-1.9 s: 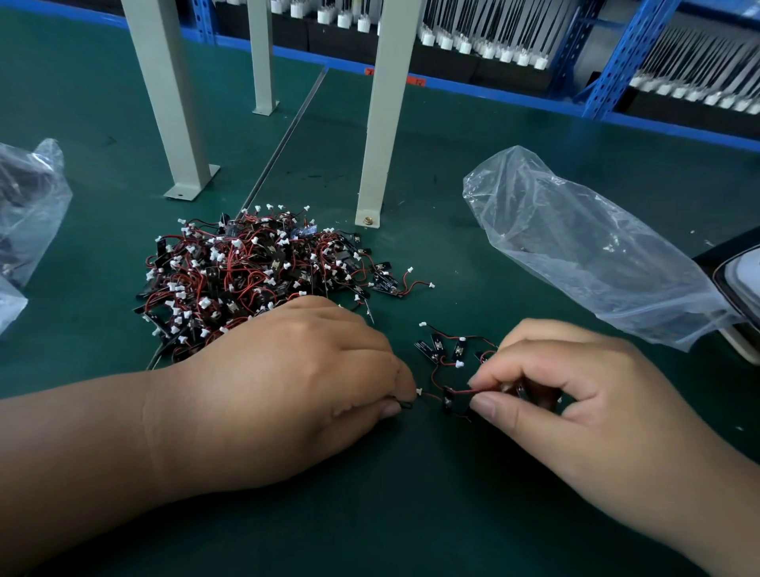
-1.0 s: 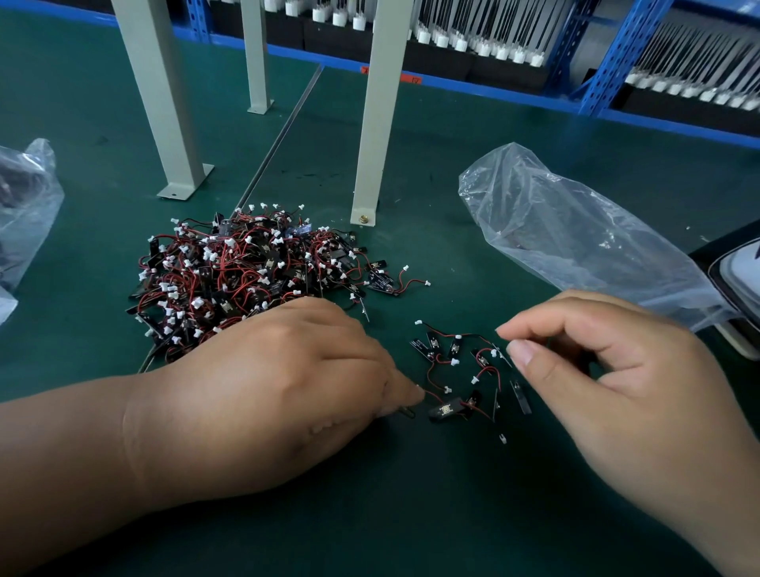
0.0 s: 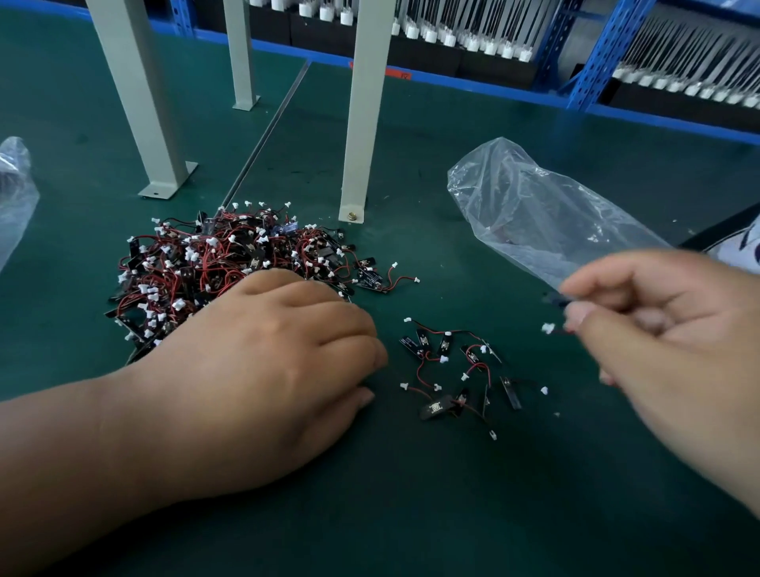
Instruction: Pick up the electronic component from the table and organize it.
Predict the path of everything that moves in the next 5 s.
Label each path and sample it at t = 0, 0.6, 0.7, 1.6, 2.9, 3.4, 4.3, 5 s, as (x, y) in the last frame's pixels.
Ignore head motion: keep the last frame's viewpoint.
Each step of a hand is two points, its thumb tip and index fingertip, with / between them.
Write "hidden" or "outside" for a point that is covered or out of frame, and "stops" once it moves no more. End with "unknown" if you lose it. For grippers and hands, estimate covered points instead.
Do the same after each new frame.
small bunch of wired components: (457, 375) (457, 375) (457, 375) (457, 375) (457, 375) (457, 375) (478, 372) (485, 372)
small black circuit board with red wire: (558, 302) (511, 394) (511, 401) (510, 423) (494, 405) hidden hidden hidden
left hand: (354, 385)/(353, 370) (352, 379)/(350, 343) (352, 379)/(350, 351) (358, 369)/(367, 329) (358, 371)/(365, 339) stops
right hand: (573, 336)/(547, 301) (510, 381)/(495, 349) (514, 374)/(495, 347) (499, 419)/(502, 404) (530, 354)/(504, 343) (397, 468)/(423, 287) (420, 366)/(480, 377) (421, 362)/(500, 380)

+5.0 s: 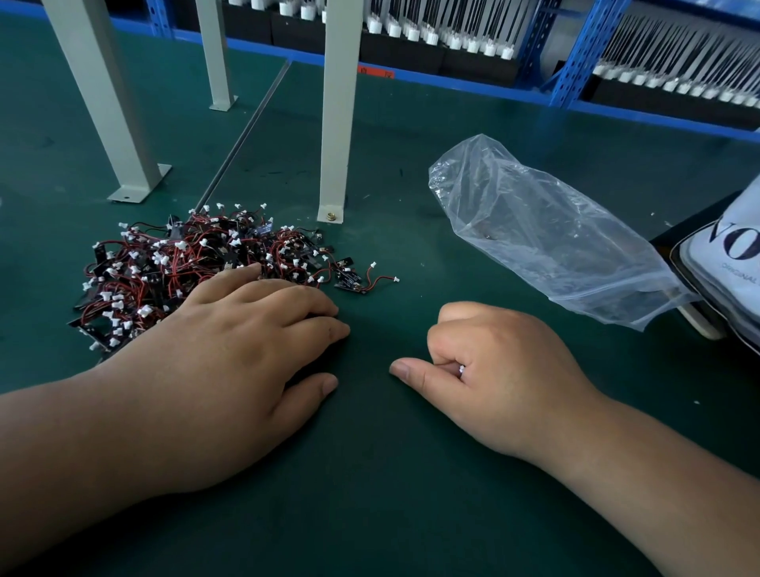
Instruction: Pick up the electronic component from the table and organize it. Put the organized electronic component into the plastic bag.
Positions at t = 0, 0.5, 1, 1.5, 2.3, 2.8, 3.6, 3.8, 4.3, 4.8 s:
clear plastic zip bag: (551, 234) (551, 234) (551, 234) (551, 234) (518, 215) (531, 222) (613, 207) (639, 227) (601, 228) (618, 234)
small bunch of wired components: (460, 371) (459, 371) hidden hidden hidden (544, 286) (619, 314) (608, 318) hidden hidden

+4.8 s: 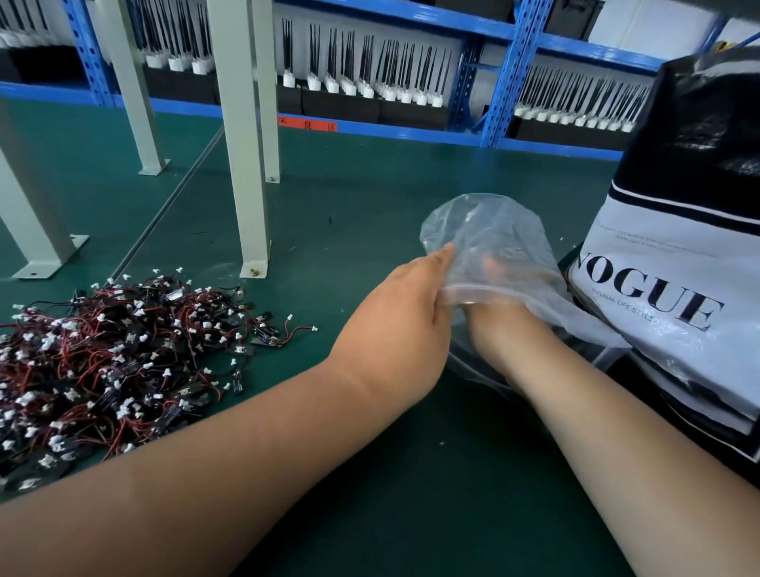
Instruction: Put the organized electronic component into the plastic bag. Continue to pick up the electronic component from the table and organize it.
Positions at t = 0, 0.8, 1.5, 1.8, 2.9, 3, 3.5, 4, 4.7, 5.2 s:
clear plastic zip bag: (505, 268) (487, 259) (478, 253) (471, 257) stops
small black circuit board with red wire: hidden hidden hidden hidden hidden hidden (317, 378) (303, 379) (303, 371) (317, 357)
left hand: (441, 290)/(451, 239) (447, 255)/(442, 213) (416, 288)/(439, 192) (305, 437)/(340, 370) (276, 372)/(291, 377) (283, 383)/(298, 383) (289, 386)/(310, 377) (290, 385)/(292, 388) (286, 369)/(282, 378) (286, 373)/(281, 382)
right hand: (469, 312)/(464, 308) (406, 313)/(416, 277) (391, 333)/(391, 309) (395, 342)/(405, 349) (315, 383)/(311, 338) (316, 386)/(309, 353) (317, 386)/(333, 391) (326, 386)/(339, 392) (335, 374)/(346, 384) (348, 359)/(356, 369)

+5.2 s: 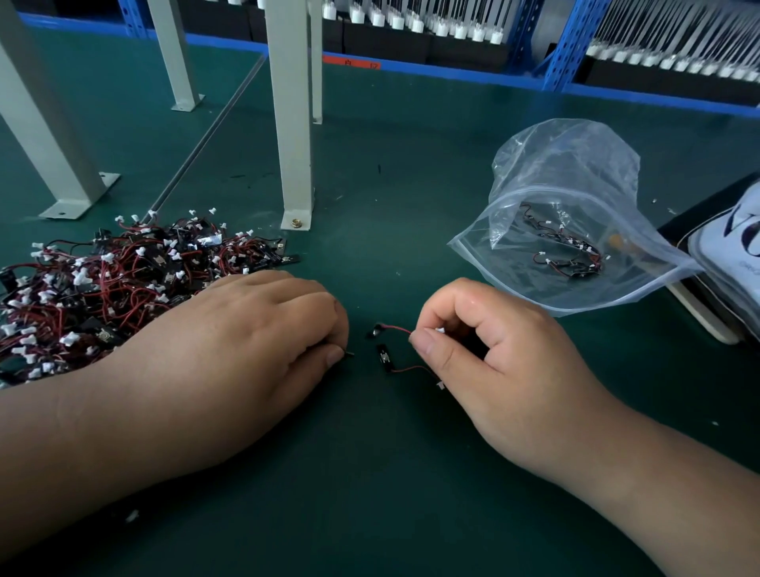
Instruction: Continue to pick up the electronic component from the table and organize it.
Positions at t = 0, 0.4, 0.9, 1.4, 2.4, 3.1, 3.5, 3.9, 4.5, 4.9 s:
small black circuit board with red wire: (378, 330) (417, 313) (418, 320) (433, 332) (415, 353) (420, 352) (423, 352) (423, 352) (430, 347) (426, 353)
small black circuit board with red wire: (385, 357) (385, 357) (385, 357) (385, 357) (385, 357) (385, 357) (385, 357) (385, 357) (393, 335) (392, 332)
small black circuit board with red wire: (349, 353) (345, 369) (340, 371) (348, 357) stops
left hand: (341, 347)/(334, 357) (338, 363)/(331, 371) (337, 376)/(347, 370) (339, 353)/(341, 357) (340, 364)/(343, 359) (342, 364)/(348, 363) (341, 364)/(347, 361) (342, 366)/(348, 362) (341, 364)/(347, 361) (341, 366)/(361, 354)
right hand: (414, 335)/(427, 349) (424, 322)/(440, 336) (427, 328)/(438, 337) (437, 308)/(436, 313) (441, 370)/(425, 366) (385, 413)/(373, 351) (458, 363)/(424, 353) (464, 357)/(412, 353) (454, 353)/(405, 340) (438, 355)/(406, 349)

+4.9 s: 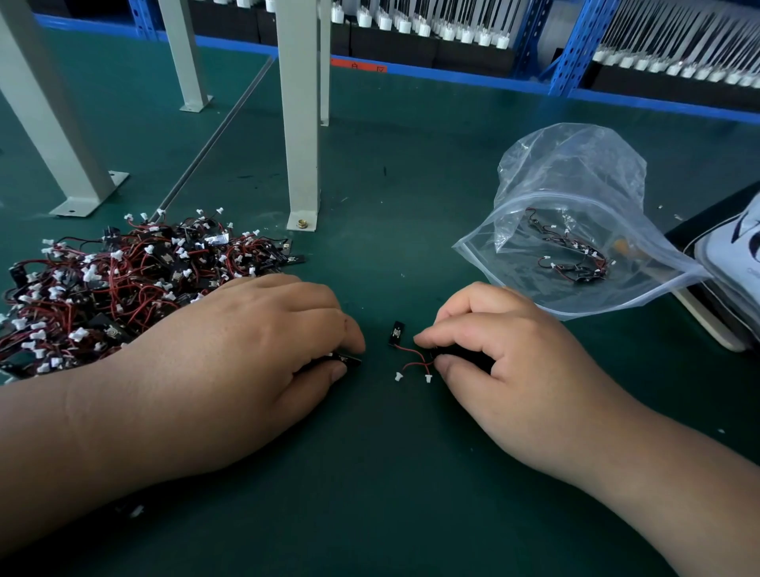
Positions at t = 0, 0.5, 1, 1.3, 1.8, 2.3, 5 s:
small black circuit board with red wire: (348, 358) (346, 359) (344, 357) (344, 358) (345, 360) (348, 363) (465, 291)
left hand: (345, 366)/(365, 355) (346, 364)/(364, 363) (346, 365)/(364, 363) (344, 366)/(362, 363) (347, 365)/(365, 362) (352, 364)/(365, 369) (347, 386)/(346, 392)
right hand: (442, 357)/(410, 351) (433, 351)/(412, 339) (455, 361)/(377, 324) (455, 366)/(385, 352) (456, 363)/(401, 323) (451, 350)/(417, 324) (482, 294)/(485, 307)

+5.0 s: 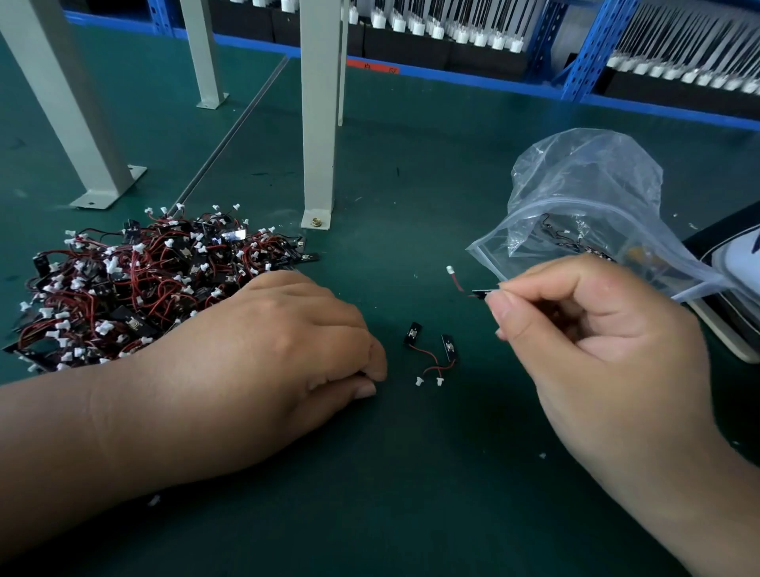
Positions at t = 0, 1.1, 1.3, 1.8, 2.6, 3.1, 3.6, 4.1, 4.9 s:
small black circuit board with red wire: (482, 294) (485, 344) (485, 343) (476, 342) stops
left hand: (361, 385)/(359, 390) (370, 360)/(370, 371) (369, 362)/(374, 370) (356, 428)/(378, 431) (379, 431)/(383, 438) (336, 368)/(322, 371) (329, 351)/(315, 347) (368, 387)/(337, 385) (363, 438)/(383, 421)
right hand: (500, 297)/(503, 310) (502, 358)/(467, 301) (509, 360)/(465, 311) (496, 355)/(458, 311) (499, 341)/(460, 318) (496, 339)/(461, 317) (492, 338)/(463, 320) (491, 337)/(464, 321) (490, 343)/(460, 326)

